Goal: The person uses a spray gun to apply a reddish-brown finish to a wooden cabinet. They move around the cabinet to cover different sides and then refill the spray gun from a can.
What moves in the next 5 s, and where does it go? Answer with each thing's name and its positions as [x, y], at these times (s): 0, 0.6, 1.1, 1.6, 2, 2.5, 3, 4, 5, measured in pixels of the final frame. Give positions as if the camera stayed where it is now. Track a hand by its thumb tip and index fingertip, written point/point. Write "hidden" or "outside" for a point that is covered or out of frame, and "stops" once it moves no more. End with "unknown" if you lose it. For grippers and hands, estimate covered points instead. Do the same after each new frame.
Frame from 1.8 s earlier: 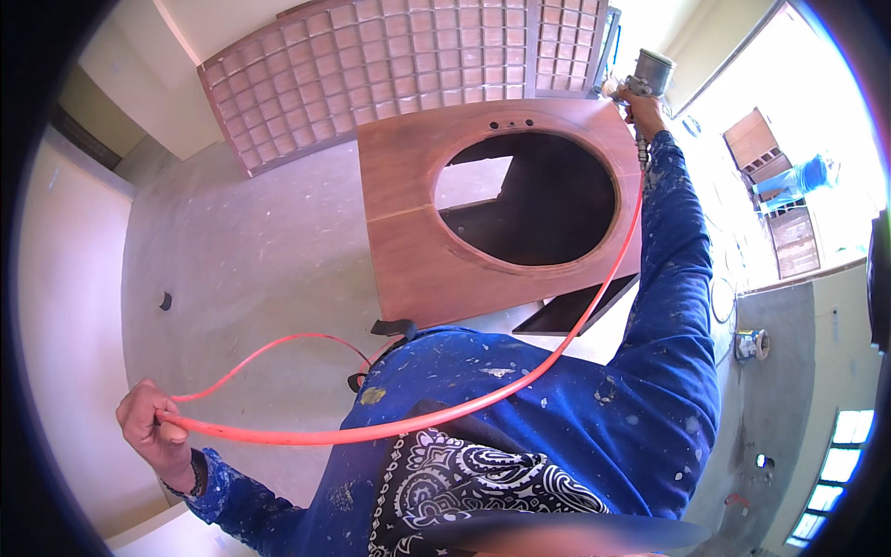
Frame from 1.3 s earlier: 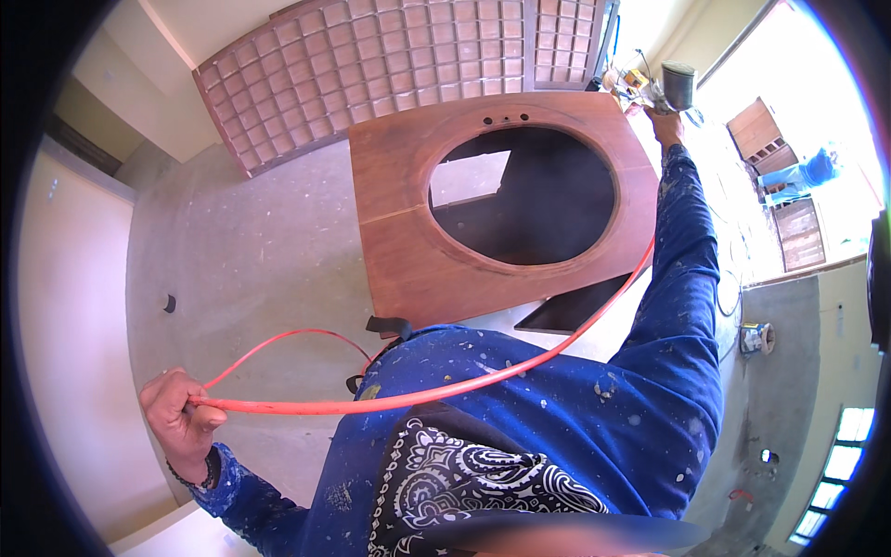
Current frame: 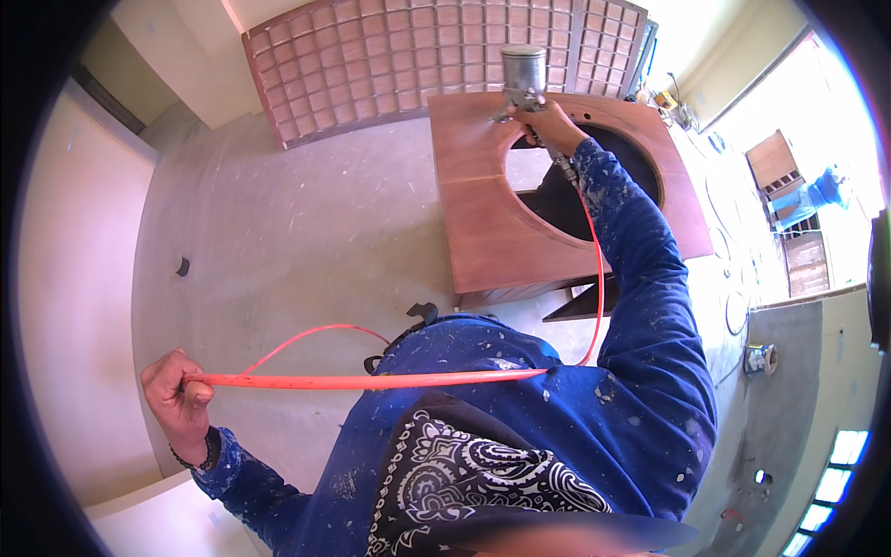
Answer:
metal spray gun with cup: [525, 91] [696, 115] [760, 162] [731, 155] [767, 179] [749, 184] [764, 196] [761, 215] [756, 239]
orange air hose: [376, 382] [520, 384] [586, 374] [615, 400] [611, 403] [609, 415] [607, 426] [596, 418] [605, 422]
left hand: [210, 395]/[192, 384] [320, 390]/[249, 363] [470, 398]/[322, 363] [561, 432]/[381, 399] [546, 436]/[370, 393] unknown
right hand: [509, 113]/[518, 122] [676, 117]/[677, 133] [732, 162]/[740, 169] [720, 166]/[717, 172] [742, 177]/[745, 187] [740, 196]/[737, 202] [744, 204]/[746, 207] [748, 230]/[747, 242] [745, 263]/[742, 267]

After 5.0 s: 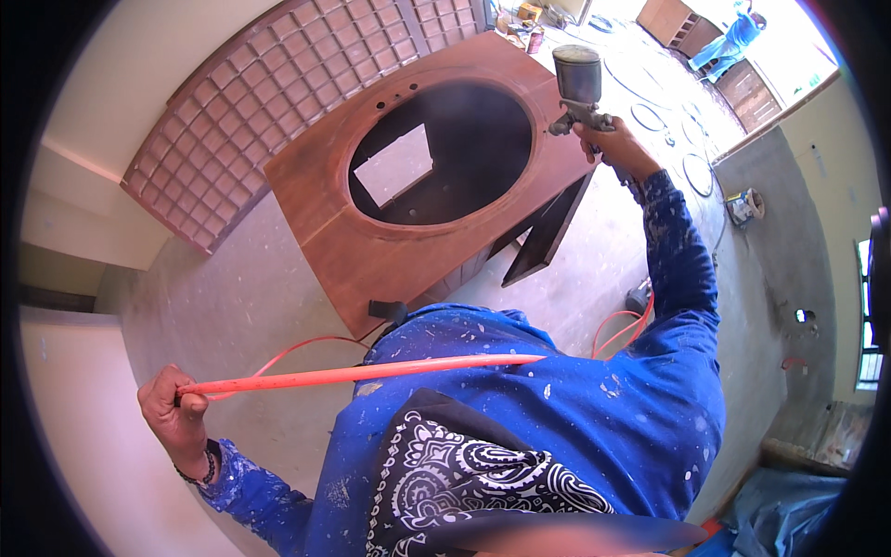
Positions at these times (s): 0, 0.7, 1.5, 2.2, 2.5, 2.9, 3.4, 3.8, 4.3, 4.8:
metal spray gun with cup: [581, 97] [636, 91] [393, 204] [432, 160] [549, 109] [643, 87] [577, 113] [432, 172] [361, 236] [549, 143]
orange air hose: [376, 372] [379, 397] [330, 427] [326, 402] [363, 397] [397, 401] [369, 399] [311, 412] [324, 422] [368, 403]
left hand: [199, 403]/[186, 398] [213, 415]/[196, 407] [207, 440]/[200, 429] [201, 438]/[196, 431] [211, 431]/[201, 422] [239, 423]/[213, 412] [232, 432]/[211, 425] [215, 442]/[205, 436] [212, 449]/[206, 439] [225, 441]/[212, 428]
right hand: [578, 129]/[585, 134] [613, 116]/[624, 120] [396, 259]/[403, 247] [426, 198]/[432, 195] [531, 137]/[540, 145] [613, 99]/[620, 111] [559, 141]/[572, 157] [426, 218]/[432, 214] [363, 285]/[378, 284] [530, 181]/[544, 191]

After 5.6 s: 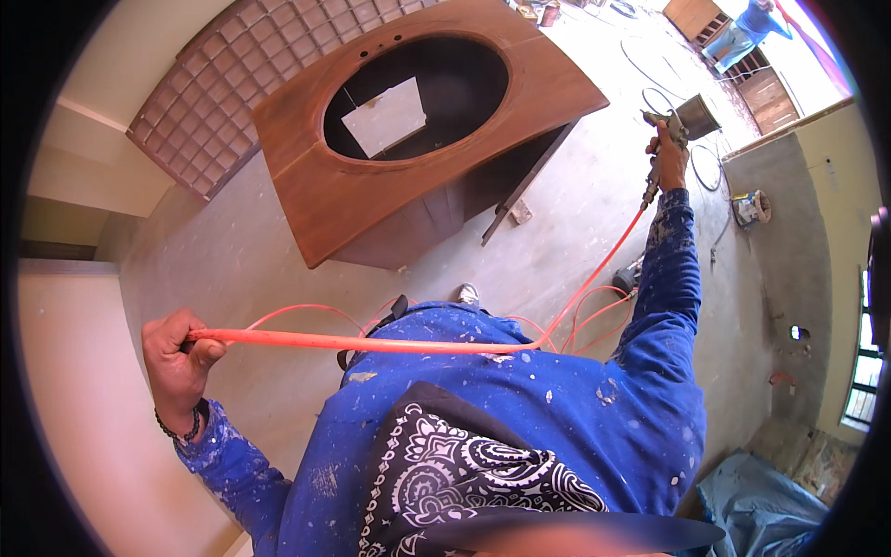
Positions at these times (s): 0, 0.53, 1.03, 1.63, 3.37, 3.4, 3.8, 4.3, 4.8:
metal spray gun with cup: [684, 124] [559, 156] [405, 150] [501, 170] [665, 272] [655, 270] [633, 228] [573, 198] [585, 151]
orange air hose: [383, 345] [310, 365] [276, 364] [301, 352] [351, 405] [350, 404] [333, 388] [316, 373] [312, 362]
left hand: [224, 353]/[198, 348] [206, 383]/[192, 374] [191, 389]/[188, 385] [193, 384]/[187, 385] [210, 422]/[197, 407] [210, 421]/[196, 406] [196, 401]/[186, 392] [183, 386]/[176, 379] [175, 384]/[172, 376]
right hand: [659, 122]/[653, 132] [534, 189]/[538, 201] [400, 193]/[414, 197] [486, 223]/[494, 216] [617, 288]/[623, 268] [605, 294]/[611, 275] [586, 261]/[590, 267] [544, 243]/[557, 247] [548, 193]/[555, 185]

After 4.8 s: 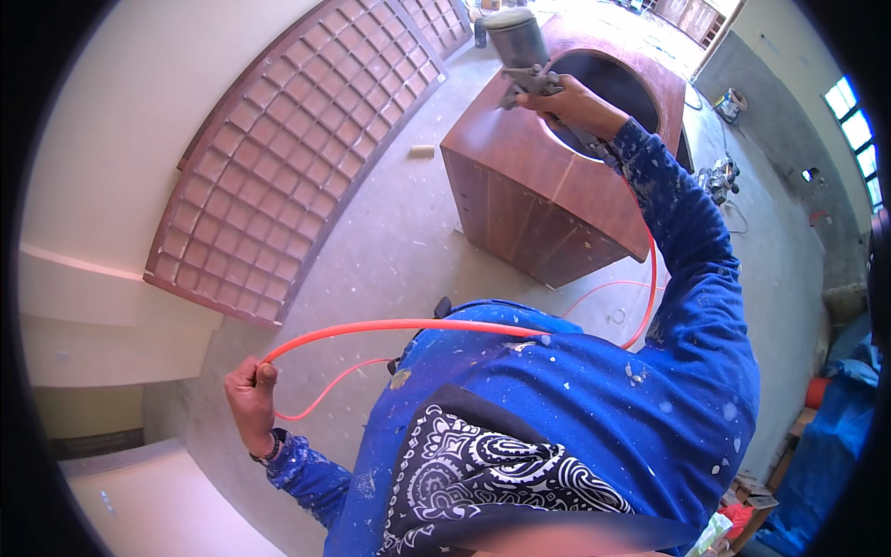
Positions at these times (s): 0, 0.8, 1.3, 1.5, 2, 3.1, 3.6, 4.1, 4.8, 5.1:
metal spray gun with cup: [525, 64] [584, 94] [563, 43] [574, 25] [692, 59] [576, 230] [572, 211] [431, 216] [417, 218] [432, 245]
orange air hose: [411, 323] [443, 345] [445, 304] [450, 280] [450, 260] [362, 350] [382, 342] [396, 356] [419, 356] [431, 362]
left hand: [268, 367]/[267, 385] [274, 354]/[271, 372] [272, 326]/[267, 355] [272, 328]/[263, 366] [275, 284]/[260, 319] [306, 348]/[296, 365] [323, 361]/[317, 380] [353, 362]/[350, 378] [378, 346]/[368, 356] [396, 356]/[384, 363]
right hand: [522, 99]/[528, 101] [594, 119]/[602, 133] [564, 68]/[579, 79] [553, 40]/[564, 51] [653, 64]/[667, 70] [526, 254]/[546, 246] [531, 249]/[550, 230] [452, 253]/[444, 228] [437, 232]/[431, 219] [450, 259]/[443, 247]

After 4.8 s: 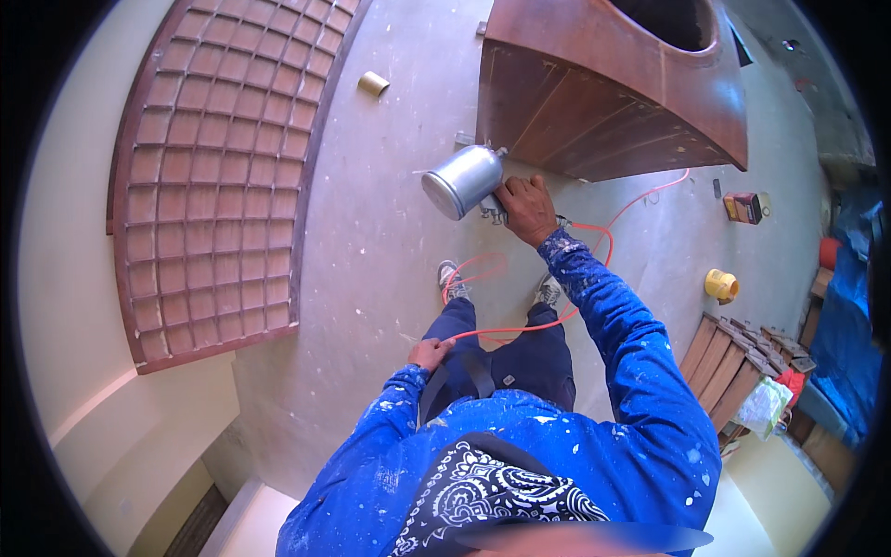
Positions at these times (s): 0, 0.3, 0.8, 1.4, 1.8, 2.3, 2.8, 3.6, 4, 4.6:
metal spray gun with cup: [472, 185] [473, 198] [475, 188] [537, 209] [520, 206] [498, 194] [539, 191] [518, 191] [496, 192] [550, 175]
orange air hose: [501, 330] [511, 327] [510, 326] [524, 323] [531, 337] [524, 344] [538, 341] [535, 347] [537, 348] [551, 350]
left hand: [454, 340]/[442, 349] [473, 337]/[459, 347] [472, 342]/[461, 355] [483, 344]/[469, 353] [488, 351]/[473, 357] [484, 356]/[470, 363] [491, 346]/[475, 352] [494, 358]/[480, 363] [493, 367]/[485, 373] [499, 361]/[486, 362]
right hand: [507, 197]/[494, 183] [502, 208]/[489, 197] [498, 203]/[486, 194] [547, 208]/[548, 196] [547, 215]/[540, 207] [523, 212]/[512, 200] [565, 216]/[558, 197] [550, 204]/[538, 191] [526, 208]/[512, 197] [581, 205]/[575, 186]

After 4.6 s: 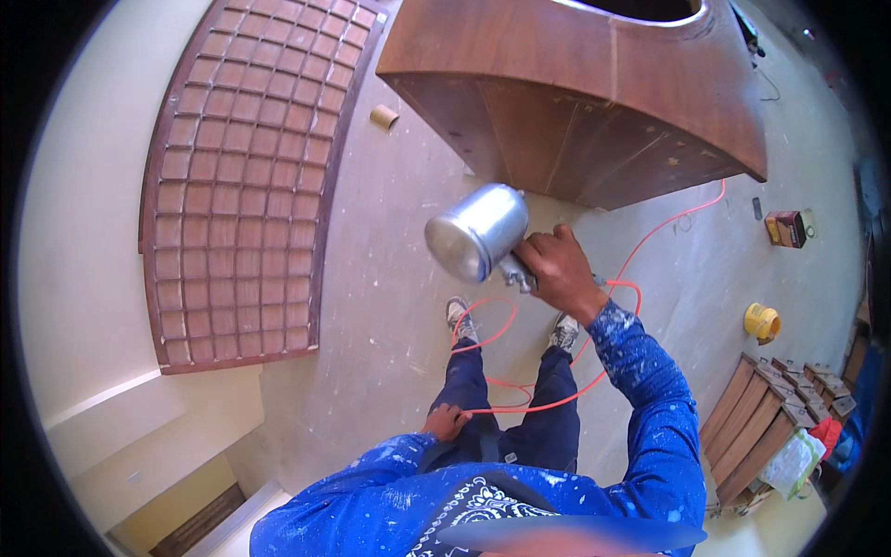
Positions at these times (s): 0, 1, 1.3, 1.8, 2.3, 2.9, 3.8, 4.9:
metal spray gun with cup: [486, 237] [493, 237] [504, 225] [513, 276] [499, 240] [507, 233] [559, 301] [567, 264]
orange air hose: [529, 409] [509, 405] [515, 409] [521, 403] [515, 408] [508, 411] [575, 397] [579, 404]
left hand: [469, 416]/[459, 415] [450, 412]/[443, 409] [455, 410]/[446, 408] [465, 412]/[456, 409] [463, 415]/[454, 413] [456, 415]/[450, 413] [517, 413]/[508, 411] [514, 416]/[509, 411]
right hand: [528, 269]/[516, 249] [521, 259]/[510, 247] [531, 254]/[520, 239] [547, 285]/[541, 268] [540, 262]/[527, 244] [535, 258]/[526, 244] [595, 301]/[590, 287] [569, 296]/[572, 278]

